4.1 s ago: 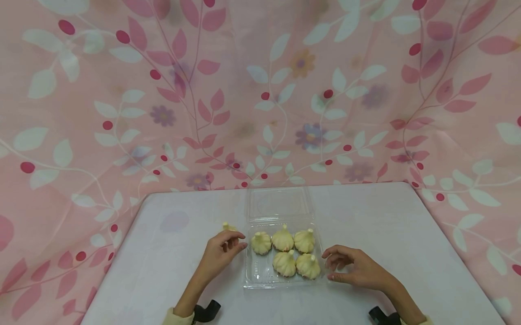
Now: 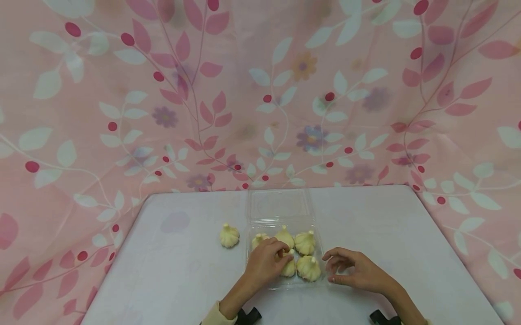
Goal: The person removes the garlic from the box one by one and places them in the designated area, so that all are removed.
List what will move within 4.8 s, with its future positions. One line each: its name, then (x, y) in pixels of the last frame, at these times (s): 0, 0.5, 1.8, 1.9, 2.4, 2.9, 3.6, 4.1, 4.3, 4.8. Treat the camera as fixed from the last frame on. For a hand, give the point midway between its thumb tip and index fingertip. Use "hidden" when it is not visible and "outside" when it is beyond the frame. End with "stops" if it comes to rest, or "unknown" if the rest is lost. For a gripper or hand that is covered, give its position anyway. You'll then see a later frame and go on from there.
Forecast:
garlic bulb: (287, 266) (285, 265) (282, 260) (281, 259) (274, 252) (264, 245) (248, 236) (233, 231) (228, 230) (217, 228)
left hand: (289, 257) (287, 256) (280, 250) (278, 249) (270, 243) (260, 237) (240, 228) (224, 223) (219, 222) (207, 220)

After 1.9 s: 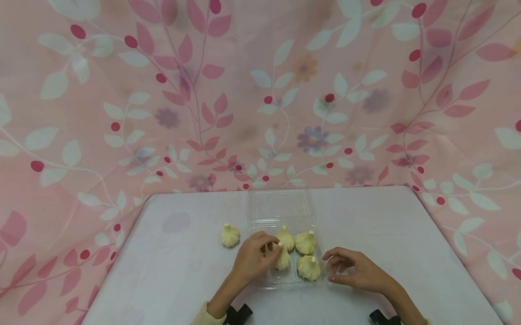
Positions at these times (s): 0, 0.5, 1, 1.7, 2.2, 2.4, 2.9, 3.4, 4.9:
garlic bulb: (282, 258) (274, 251) (264, 244) (249, 235) (234, 230) (229, 229) (218, 227) (209, 228) (208, 235)
left hand: (279, 248) (271, 243) (260, 236) (241, 227) (225, 222) (220, 221) (208, 220) (200, 220) (201, 227)

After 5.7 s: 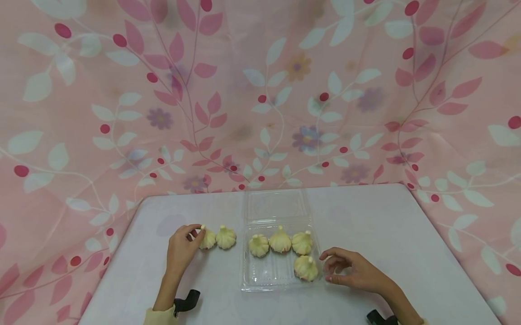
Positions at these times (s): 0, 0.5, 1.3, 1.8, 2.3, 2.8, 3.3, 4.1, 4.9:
left hand: (201, 231) (202, 232) (202, 231) (206, 234) (215, 237) (224, 239) (236, 242) (252, 247) (264, 251)

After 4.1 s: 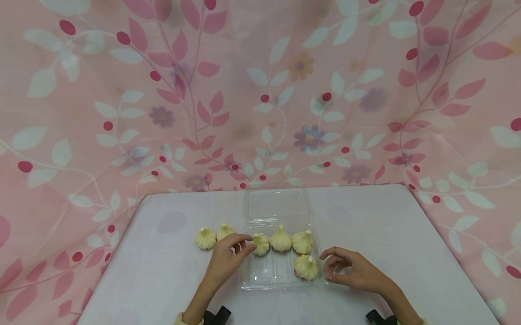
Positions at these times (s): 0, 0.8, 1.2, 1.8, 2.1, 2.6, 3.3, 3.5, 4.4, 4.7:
left hand: (253, 246) (265, 250) (271, 251) (281, 254) (286, 255) (294, 257) (300, 258) (302, 259) (308, 262) (309, 263)

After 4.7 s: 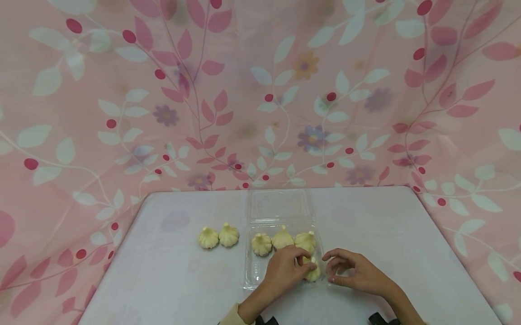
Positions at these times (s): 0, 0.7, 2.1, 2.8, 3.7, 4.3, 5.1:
garlic bulb: (310, 269) (310, 270) (304, 269) (300, 266) (286, 254) (275, 247) (261, 239)
left hand: (312, 264) (313, 265) (307, 263) (300, 257) (285, 245) (274, 239) (257, 231)

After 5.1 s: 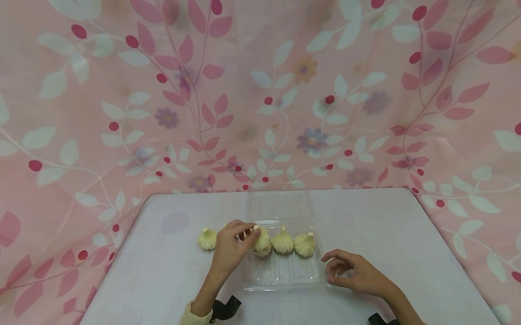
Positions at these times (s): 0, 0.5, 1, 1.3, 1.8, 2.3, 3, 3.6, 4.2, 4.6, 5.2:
garlic bulb: (260, 239) (248, 233) (238, 228) (229, 224) (218, 221) (207, 220) (193, 221) (185, 227) (186, 236) stops
left hand: (257, 232) (243, 226) (232, 221) (222, 217) (210, 215) (199, 213) (183, 214) (176, 220) (178, 227) (181, 230) (183, 230)

